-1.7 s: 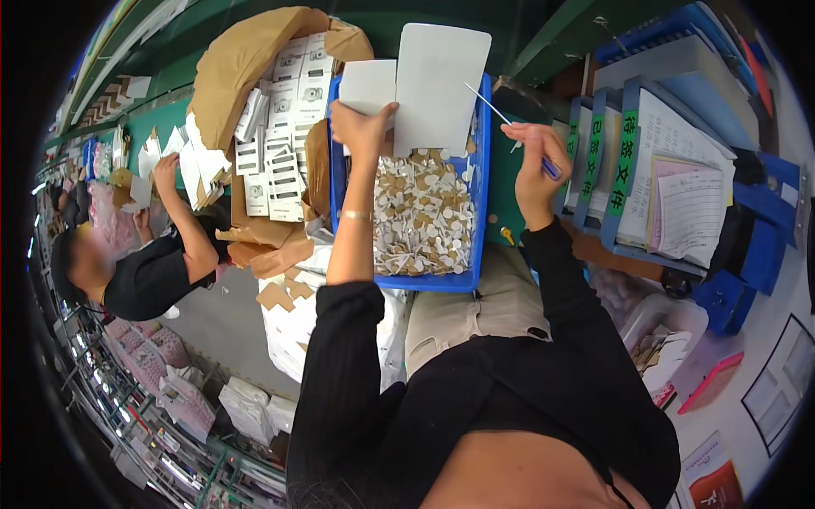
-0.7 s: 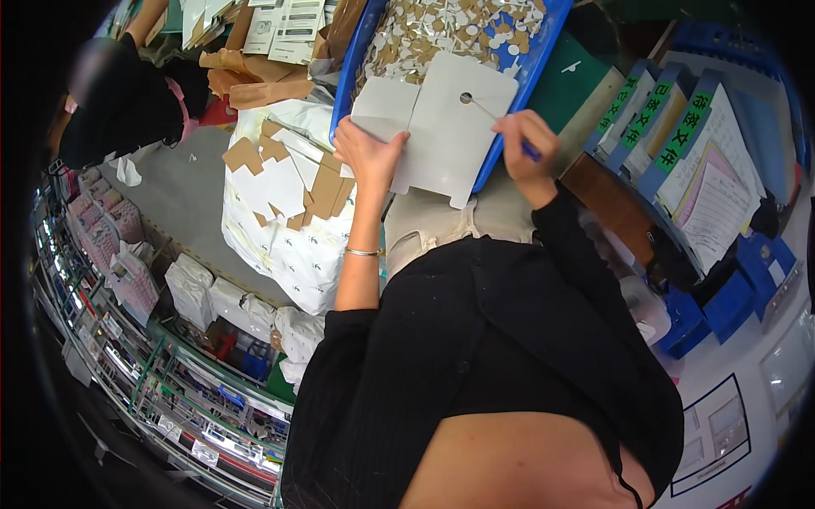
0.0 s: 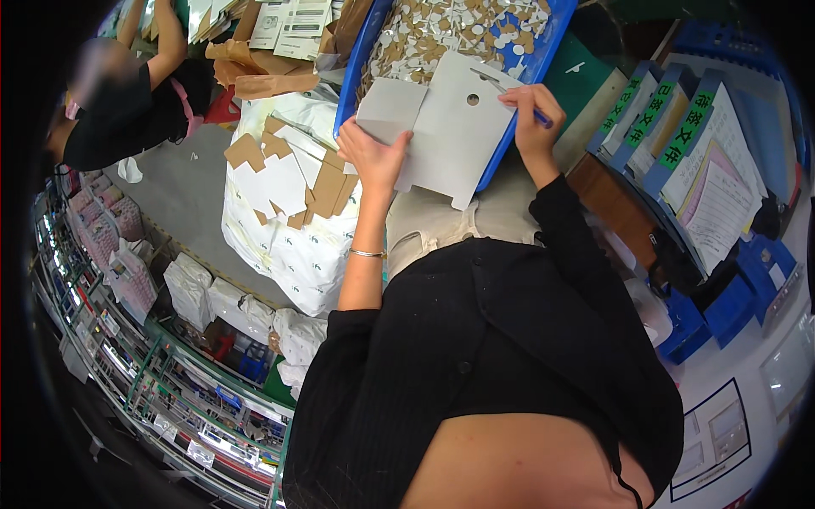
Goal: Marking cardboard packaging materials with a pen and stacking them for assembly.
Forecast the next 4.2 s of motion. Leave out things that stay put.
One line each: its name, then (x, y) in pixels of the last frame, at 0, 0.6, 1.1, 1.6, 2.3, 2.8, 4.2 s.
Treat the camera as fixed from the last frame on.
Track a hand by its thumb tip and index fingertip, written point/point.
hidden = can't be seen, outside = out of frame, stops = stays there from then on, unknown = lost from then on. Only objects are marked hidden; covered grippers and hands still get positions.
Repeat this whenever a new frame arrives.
blue-handled pen-like tool: (530, 111) (584, 124) (584, 40) (548, 55) (569, 47) (573, 36) (329, 121)
small stack of white cardboard blanks: (439, 127) (397, 91) (409, 77) (398, 102) (416, 125) (225, 81) hidden
pile of white and brown cardboard blanks: (289, 174) (289, 174) (289, 174) (289, 174) (289, 174) (289, 174) (308, 162)
left hand: (408, 135)/(364, 118) (357, 108)/(321, 99) (336, 99)/(309, 94) (333, 131)/(297, 124) (350, 146)/(314, 135) (187, 152)/(174, 153) (289, 190)/(279, 197)
right hand: (522, 94)/(507, 103) (647, 150)/(608, 144) (566, 24)/(556, 1) (496, 38)/(505, 4) (522, 72)/(527, 66) (545, 31)/(554, 29) (316, 136)/(337, 128)

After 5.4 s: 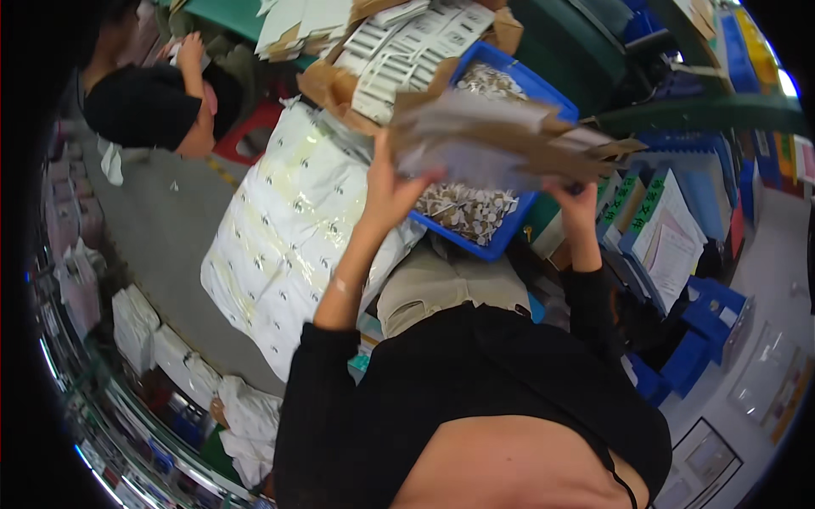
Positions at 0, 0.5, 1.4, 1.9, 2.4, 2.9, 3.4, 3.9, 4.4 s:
blue-handled pen-like tool: (573, 188) (556, 131) (571, 115) (641, 248) (611, 211) (581, 219) (581, 211) (592, 195) (650, 196)
small stack of white and brown cardboard blanks: hidden hidden (524, 82) (483, 107) (486, 194) (500, 215) (510, 210) (515, 216) (505, 211)
pile of white and brown cardboard blanks: (497, 143) (513, 86) (509, 88) (510, 103) stops
left hand: (439, 176)/(407, 128) (483, 71)/(455, 47) (495, 80)/(472, 60) (473, 128)/(460, 119) (465, 212)/(453, 192) (487, 242)/(473, 208) (493, 237)/(482, 203) (495, 235)/(485, 203) (482, 231)/(475, 207)
right hand: (543, 184)/(551, 170) (543, 125)/(554, 116) (563, 105)/(590, 103) (642, 224)/(625, 211) (645, 228)/(624, 220) (599, 224)/(583, 227) (588, 204)/(574, 211) (598, 188)/(581, 191) (641, 166)/(622, 163)

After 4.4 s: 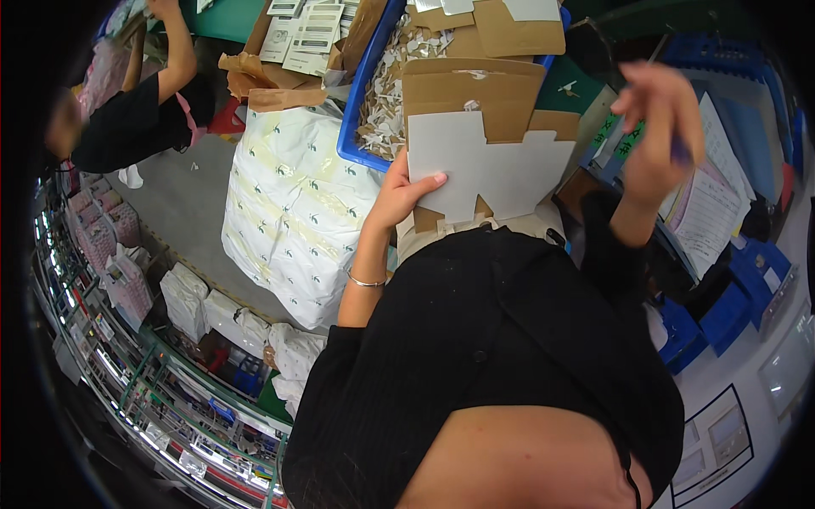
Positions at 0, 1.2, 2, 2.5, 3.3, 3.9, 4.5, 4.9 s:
blue-handled pen-like tool: (662, 134) (510, 114) (513, 155) (525, 5) (524, 36) (541, 41) (579, 161) (529, 96)
small stack of white and brown cardboard blanks: (481, 146) (96, 142) (249, 2) stops
stack of glossy white cardboard blanks: hidden hidden hidden hidden outside outside (483, 79) (441, 84)
pile of white and brown cardboard blanks: (490, 20) (490, 20) (490, 20) outside (494, 0) (494, 19) stops
left hand: (440, 177)/(435, 147) (100, 198)/(100, 200) outside (443, 9)/outside (458, 2)/outside (453, 0)/outside (377, 102)/(384, 74) (382, 94)/(388, 74)
right hand: (643, 83)/(610, 77) (504, 119)/(502, 108) (506, 155)/(505, 146) outside/(552, 9) (520, 39)/(544, 41) (533, 45)/(562, 37) (579, 131)/(618, 109) (511, 96)/(518, 71)

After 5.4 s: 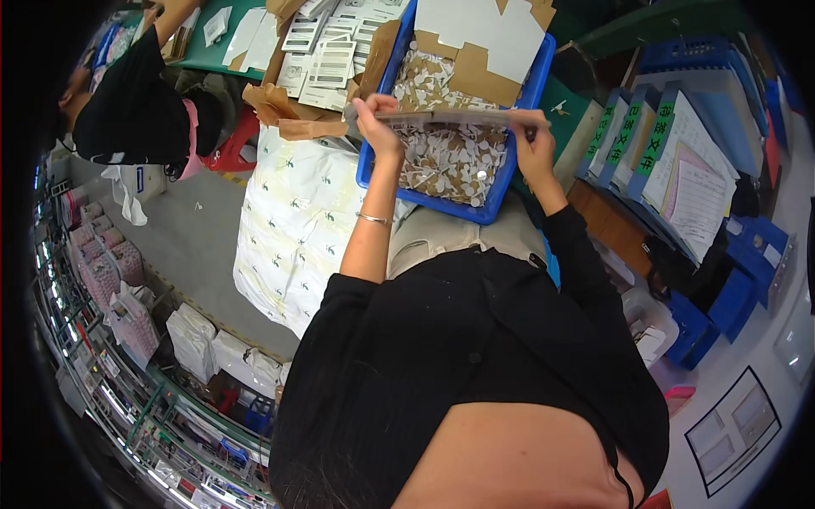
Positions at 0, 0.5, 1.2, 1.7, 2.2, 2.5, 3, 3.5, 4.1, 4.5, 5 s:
blue-handled pen-like tool: (528, 132) (557, 120) (519, 108) (535, 137) (535, 109) (538, 117) (556, 147) (532, 171) (519, 163) (553, 173) (520, 173)
stack of glossy white cardboard blanks: (448, 118) (457, 92) (442, 135) (466, 147) (455, 134) (461, 137) (410, 164) (412, 167) (416, 164) (405, 174) (416, 169)
left hand: (358, 98)/(393, 90) (423, 140)/(395, 123) (416, 170)/(389, 154) (413, 156)/(395, 131) (424, 167)/(394, 131) (449, 162)/(441, 144) (405, 181)/(394, 186) (401, 182)/(390, 194) (414, 188)/(400, 192) (393, 190)/(384, 199) (405, 185)/(396, 195)
right hand: (515, 124)/(519, 113) (545, 122)/(539, 124) (502, 94)/(491, 79) (525, 110)/(507, 108) (521, 102)/(510, 114) (519, 100)/(506, 114) (556, 126)/(531, 140) (518, 153)/(512, 161) (503, 147)/(497, 157) (539, 155)/(526, 166) (512, 160)/(503, 171)

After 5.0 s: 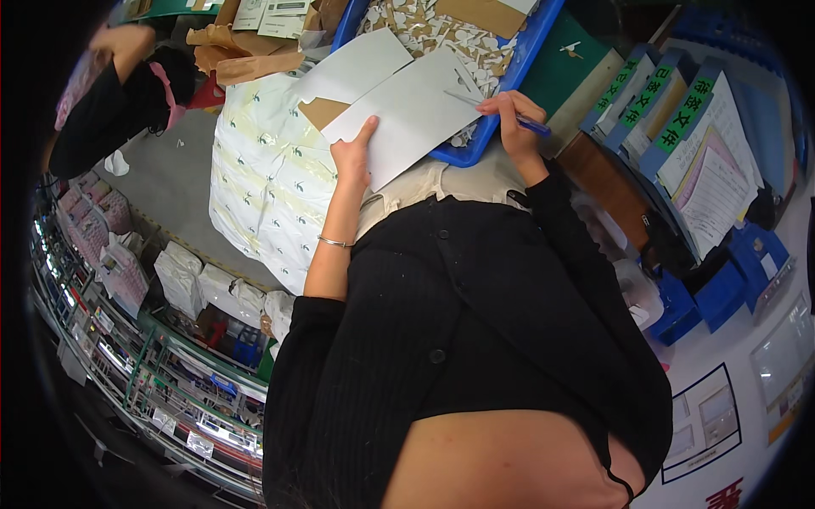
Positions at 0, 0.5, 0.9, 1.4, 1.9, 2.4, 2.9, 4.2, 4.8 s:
blue-handled pen-like tool: (509, 116) (493, 100) (518, 115) (532, 113) (643, 79) (562, 73) (509, 76) outside outside
stack of glossy white cardboard blanks: (388, 102) (399, 89) (395, 90) (381, 78) (403, 94) (417, 105) (250, 90) outside outside
pile of white and brown cardboard blanks: (490, 11) (490, 11) (490, 11) (490, 11) (490, 11) (490, 11) (490, 11) outside outside
left hand: (374, 121)/(366, 131) (388, 117)/(372, 118) (377, 115)/(368, 119) (361, 113)/(347, 111) (356, 133)/(357, 130) (367, 139)/(367, 132) (231, 144)/(241, 139) outside outside
right hand: (501, 99)/(489, 110) (482, 87)/(473, 99) (521, 99)/(505, 113) (523, 92)/(501, 100) (614, 72)/(592, 60) (515, 92)/(498, 74) (507, 83)/(519, 85) outside outside

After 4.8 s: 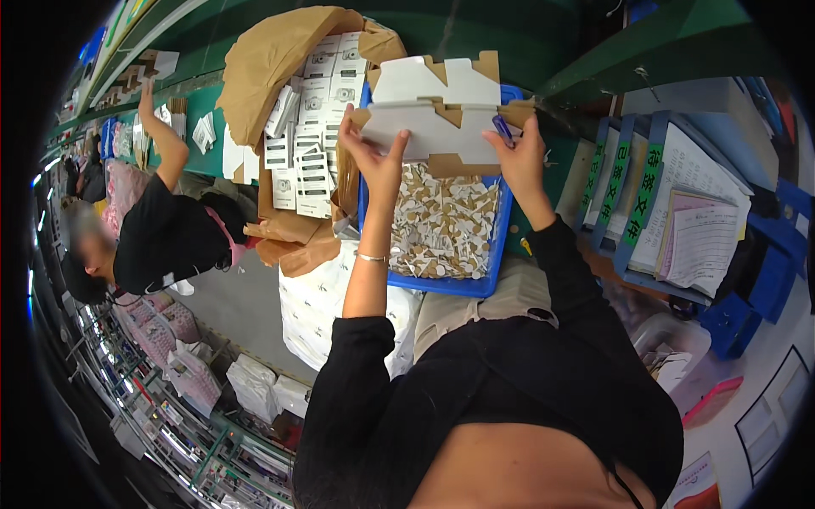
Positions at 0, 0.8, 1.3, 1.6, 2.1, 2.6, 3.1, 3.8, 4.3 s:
blue-handled pen-like tool: (502, 130) (495, 88) (508, 190) (507, 198) (420, 215) (563, 263) (547, 324) (550, 293) (520, 294)
pile of white and brown cardboard blanks: (436, 121) (442, 106) (432, 185) (435, 201) (424, 305) (414, 326) (417, 344) (375, 334) (393, 307)
left hand: (408, 137)/(357, 113) (406, 88)/(378, 84) (389, 177)/(366, 145) (353, 181)/(372, 162) (402, 295)/(381, 228) (391, 320)/(367, 296) (396, 342)/(367, 324) (303, 324)/(281, 329) (385, 322)/(374, 300)
right hand: (493, 137)/(508, 120) (487, 103)/(507, 96) (502, 183)/(513, 162) (499, 192)/(502, 173) (436, 213)/(420, 185) (528, 251)/(511, 226) (522, 309)/(515, 267) (497, 305)/(487, 273) (490, 290)/(485, 263)

